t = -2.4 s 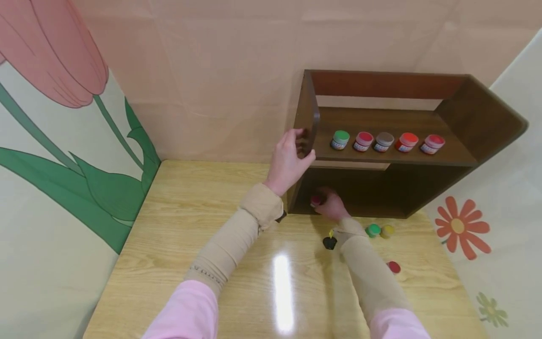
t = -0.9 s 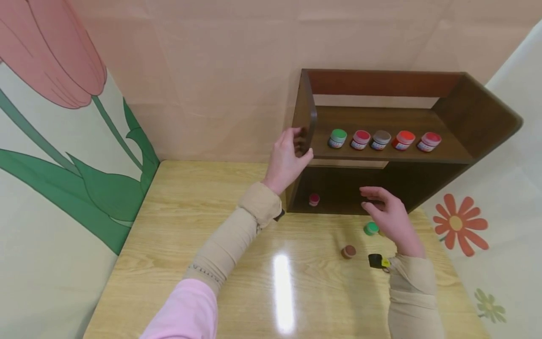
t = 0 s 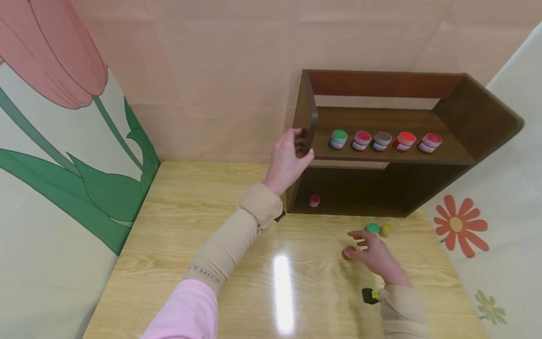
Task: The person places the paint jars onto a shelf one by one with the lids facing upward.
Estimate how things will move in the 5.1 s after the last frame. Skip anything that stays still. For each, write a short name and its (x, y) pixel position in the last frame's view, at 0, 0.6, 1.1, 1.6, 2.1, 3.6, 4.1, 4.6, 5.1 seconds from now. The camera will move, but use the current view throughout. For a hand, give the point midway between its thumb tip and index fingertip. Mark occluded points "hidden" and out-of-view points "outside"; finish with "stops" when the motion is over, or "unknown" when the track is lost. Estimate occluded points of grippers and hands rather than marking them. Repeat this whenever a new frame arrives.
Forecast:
brown-lidded paint jar: (348, 253) (348, 253) (348, 253) (349, 252) (348, 250) (346, 215) (342, 201) (337, 195) (331, 198)
right hand: (360, 241) (360, 249) (361, 252) (362, 253) (362, 250) (359, 216) (355, 201) (348, 194) (343, 198)

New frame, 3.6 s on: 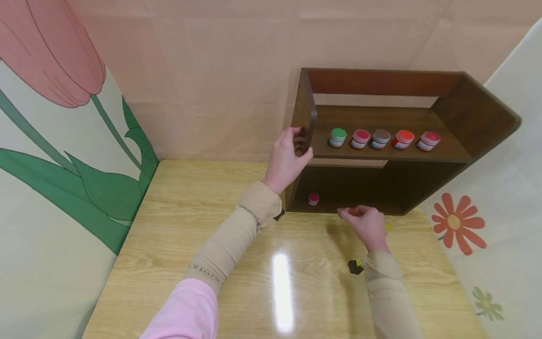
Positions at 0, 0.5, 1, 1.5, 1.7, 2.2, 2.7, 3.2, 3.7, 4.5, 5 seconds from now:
brown-lidded paint jar: (345, 214) (341, 199) (336, 193) (330, 196) stops
right hand: (358, 214) (354, 200) (347, 193) (342, 197) (342, 200) (341, 202) (339, 202) (342, 202) (358, 196) (394, 189) (415, 201)

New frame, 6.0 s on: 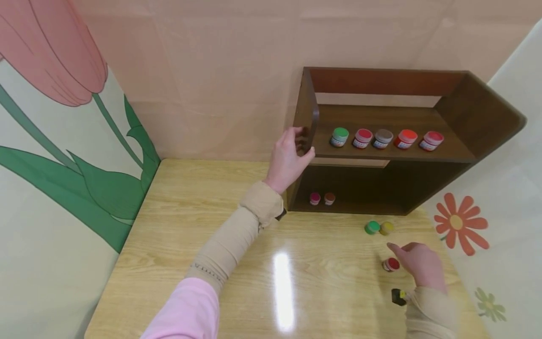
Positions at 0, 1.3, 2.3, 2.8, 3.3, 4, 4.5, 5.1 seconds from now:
red-lidded paint jar: (390, 265) (391, 263) (385, 234) (372, 218) (364, 205) (352, 195) (348, 195) (346, 198)
right hand: (409, 250) (403, 263) (392, 232) (381, 216) (373, 203) (361, 196) (358, 197) (357, 201)

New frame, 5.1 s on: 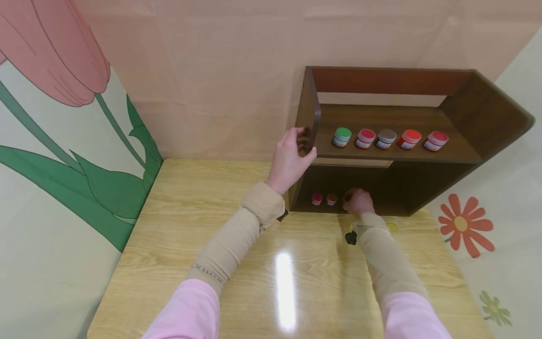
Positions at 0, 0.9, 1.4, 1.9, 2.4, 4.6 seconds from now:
right hand: (359, 202) (362, 195) (375, 187) (389, 184) (401, 184) (390, 222)

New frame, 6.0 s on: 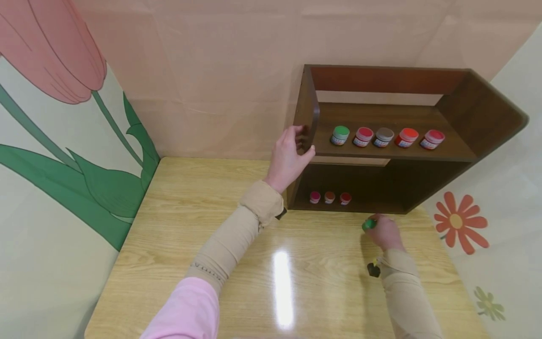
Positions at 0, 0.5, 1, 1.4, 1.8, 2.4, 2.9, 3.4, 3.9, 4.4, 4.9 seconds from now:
green-lidded paint jar: (369, 225) (369, 224) (370, 223) (372, 221) (371, 217) (370, 209) (368, 200) (366, 199) (364, 200) stops
right hand: (383, 226) (381, 226) (383, 225) (383, 224) (383, 219) (383, 210) (382, 199) (379, 198) (376, 199) (375, 199) (380, 192)

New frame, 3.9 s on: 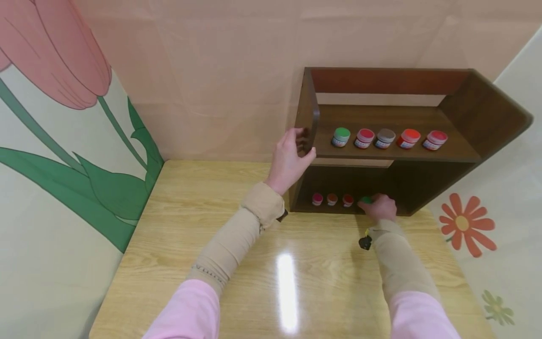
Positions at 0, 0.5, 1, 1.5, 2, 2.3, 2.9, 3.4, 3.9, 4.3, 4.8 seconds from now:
right hand: (379, 201) (378, 201) (383, 194) (403, 190) (418, 195) (423, 200) (418, 216) (414, 227) (404, 226) (400, 228) (401, 229)

